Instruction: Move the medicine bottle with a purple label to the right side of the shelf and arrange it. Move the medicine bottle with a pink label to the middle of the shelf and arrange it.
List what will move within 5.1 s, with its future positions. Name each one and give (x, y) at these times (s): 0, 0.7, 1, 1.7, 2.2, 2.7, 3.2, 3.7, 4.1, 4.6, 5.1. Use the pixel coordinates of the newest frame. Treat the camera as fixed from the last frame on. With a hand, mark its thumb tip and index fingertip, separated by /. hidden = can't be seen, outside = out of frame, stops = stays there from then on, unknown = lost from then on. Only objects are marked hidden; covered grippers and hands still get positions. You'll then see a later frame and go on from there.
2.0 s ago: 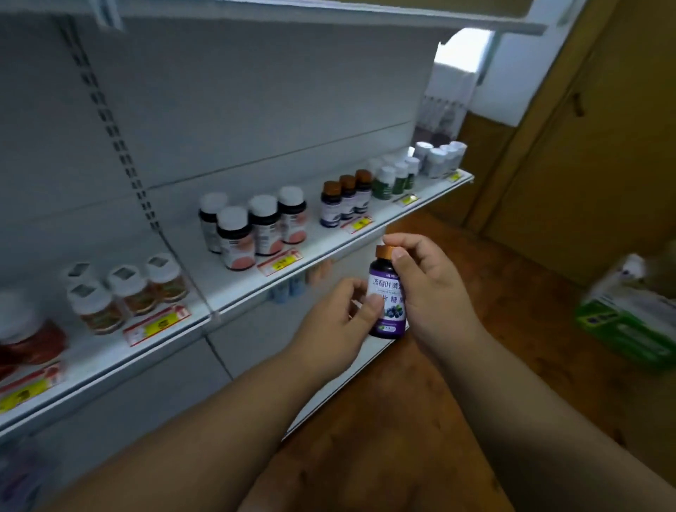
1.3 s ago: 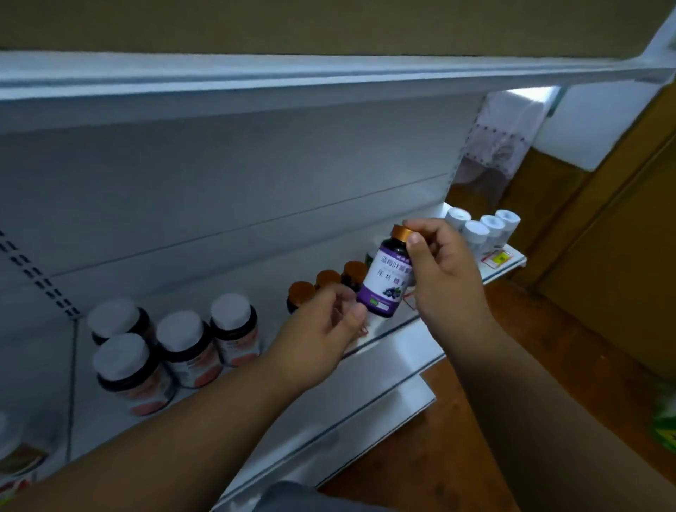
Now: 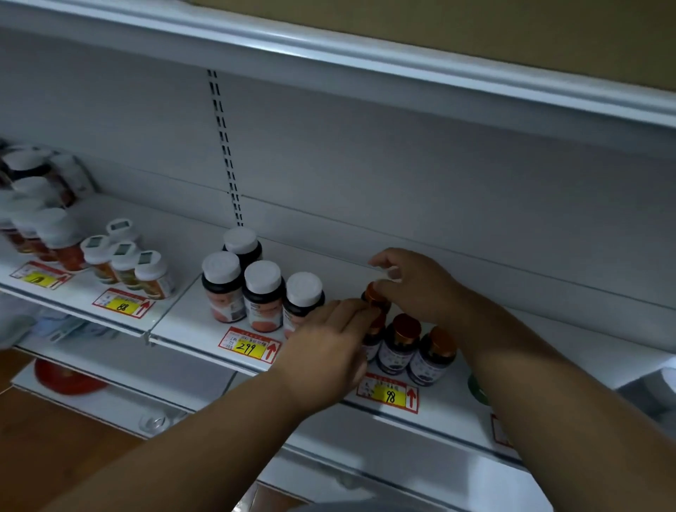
dark pink-label bottle with white cap: (39, 177) (39, 177) (39, 177) (25, 180) outside outside (22, 353) (200, 219) (258, 206) (255, 246) (246, 247)
left hand: (358, 354)/(372, 316) outside outside outside outside outside (5, 369)/(57, 334) (206, 279)/(223, 243) (259, 277)/(252, 218) (260, 277)/(255, 222) (246, 264)/(239, 209)
right hand: (374, 281)/(368, 259) outside outside (4, 159)/(22, 145) outside outside (44, 333)/(80, 298) (233, 218)/(243, 174) (277, 213)/(284, 176) (260, 249)/(267, 233) (259, 220)/(263, 209)

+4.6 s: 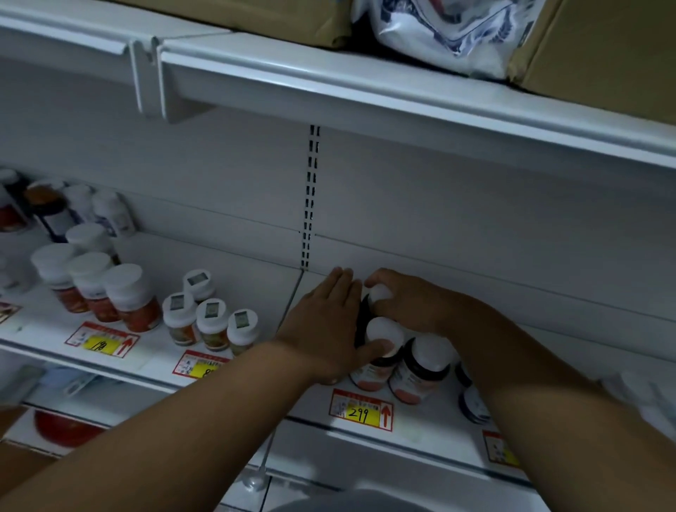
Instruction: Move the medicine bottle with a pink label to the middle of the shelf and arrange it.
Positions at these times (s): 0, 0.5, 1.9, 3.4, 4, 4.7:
small white bottle with blue label: (114, 213) (114, 213) (98, 218) (13, 272) stops
small white bottle with blue label: (82, 204) (82, 204) (82, 204) hidden (9, 216) outside
left hand: (388, 340)/(359, 273) (382, 330)/(352, 262) outside outside/(5, 239) outside outside
right hand: (368, 303)/(364, 281) (368, 272)/(361, 256) (85, 203)/(96, 194) (64, 192)/(73, 192) (3, 205)/(26, 195) outside/(5, 176)

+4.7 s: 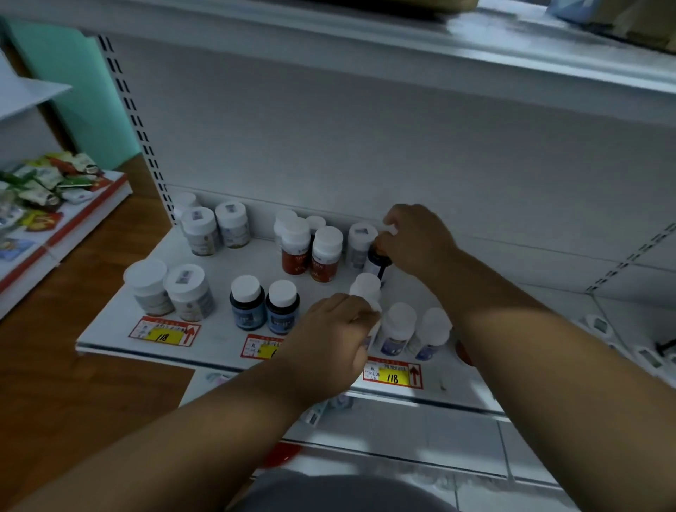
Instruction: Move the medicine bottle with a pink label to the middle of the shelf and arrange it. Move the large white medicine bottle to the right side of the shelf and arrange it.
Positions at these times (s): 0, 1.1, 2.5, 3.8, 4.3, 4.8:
purple-label bottle with orange cap: (377, 264) outside outside outside stops
left hand: (359, 343)/(370, 321) outside outside outside outside (650, 404)/(600, 376)
right hand: (382, 234)/(385, 234) outside outside outside outside (667, 376)/(654, 367)

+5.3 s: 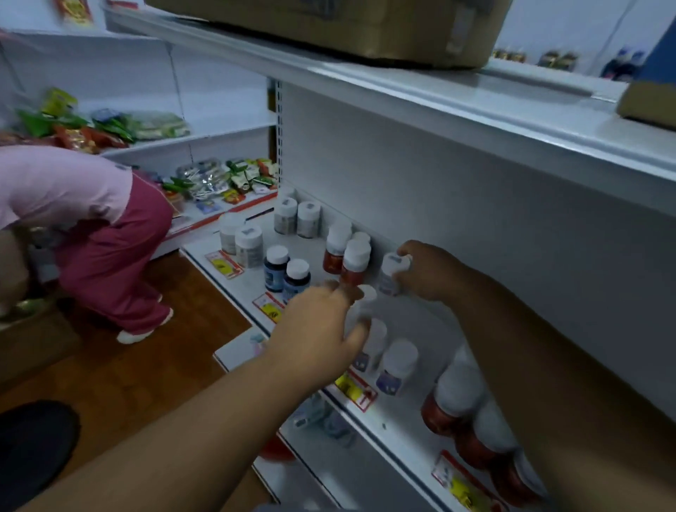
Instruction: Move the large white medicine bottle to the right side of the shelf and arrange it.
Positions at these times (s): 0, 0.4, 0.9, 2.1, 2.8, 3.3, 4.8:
large white medicine bottle: (393, 273) (389, 271) (440, 277) (412, 423) (482, 423) hidden hidden
left hand: (368, 316)/(362, 292) (344, 278)/(352, 264) (384, 254)/(390, 260) (374, 436)/(402, 455) (413, 383)/(436, 384) unknown
right hand: (393, 273)/(397, 264) (385, 258)/(398, 261) (465, 244)/(443, 238) (441, 405)/(433, 389) (517, 414)/(513, 389) unknown

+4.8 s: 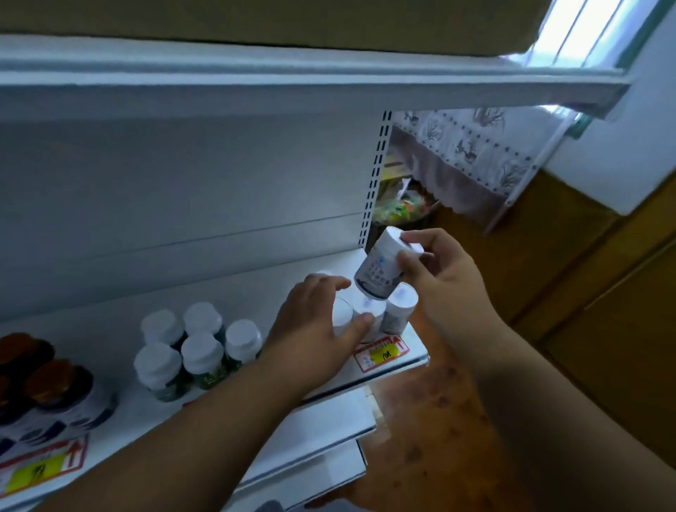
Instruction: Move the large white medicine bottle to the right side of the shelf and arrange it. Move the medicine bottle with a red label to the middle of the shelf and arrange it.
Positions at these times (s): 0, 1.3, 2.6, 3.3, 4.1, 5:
large white medicine bottle: (386, 264) (359, 279) hidden hidden hidden hidden
left hand: (371, 313)/(349, 277) (383, 316)/(352, 262) outside unknown
right hand: (401, 249)/(400, 240) (385, 304)/(377, 266) outside unknown

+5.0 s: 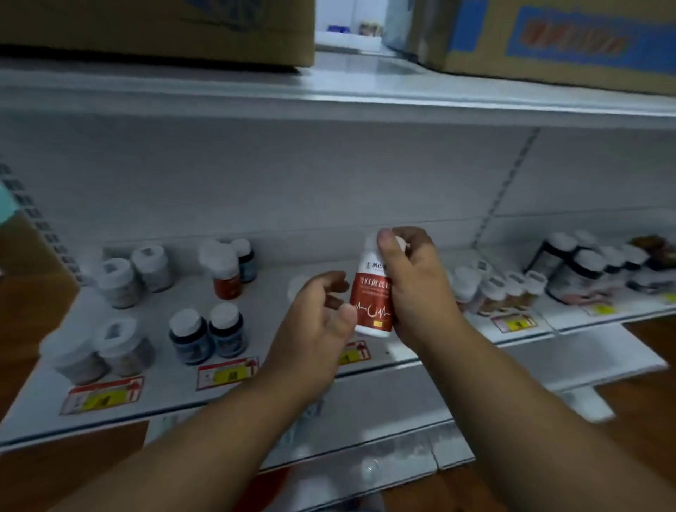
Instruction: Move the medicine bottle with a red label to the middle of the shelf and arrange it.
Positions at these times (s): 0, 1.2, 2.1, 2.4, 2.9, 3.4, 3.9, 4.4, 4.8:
white bottle with red label: (375, 287) (434, 252) hidden hidden hidden hidden hidden hidden hidden
white bottle with red label: (225, 272) (225, 272) (222, 269) (220, 277) (289, 219) (459, 226) (463, 231) (432, 262) (428, 262)
left hand: (352, 304)/(347, 272) (452, 284)/(412, 244) (226, 280)/(195, 264) (199, 295)/(178, 269) (286, 235)/(264, 208) (472, 252)/(436, 228) (466, 282)/(425, 241) (464, 291)/(424, 241) (458, 295)/(424, 244)
right hand: (380, 229)/(382, 237) (422, 252)/(422, 244) (224, 266)/(217, 242) (216, 271)/(216, 255) (299, 188)/(290, 173) (470, 199)/(473, 184) (466, 223)/(468, 200) (438, 259)/(431, 255) (436, 255)/(426, 251)

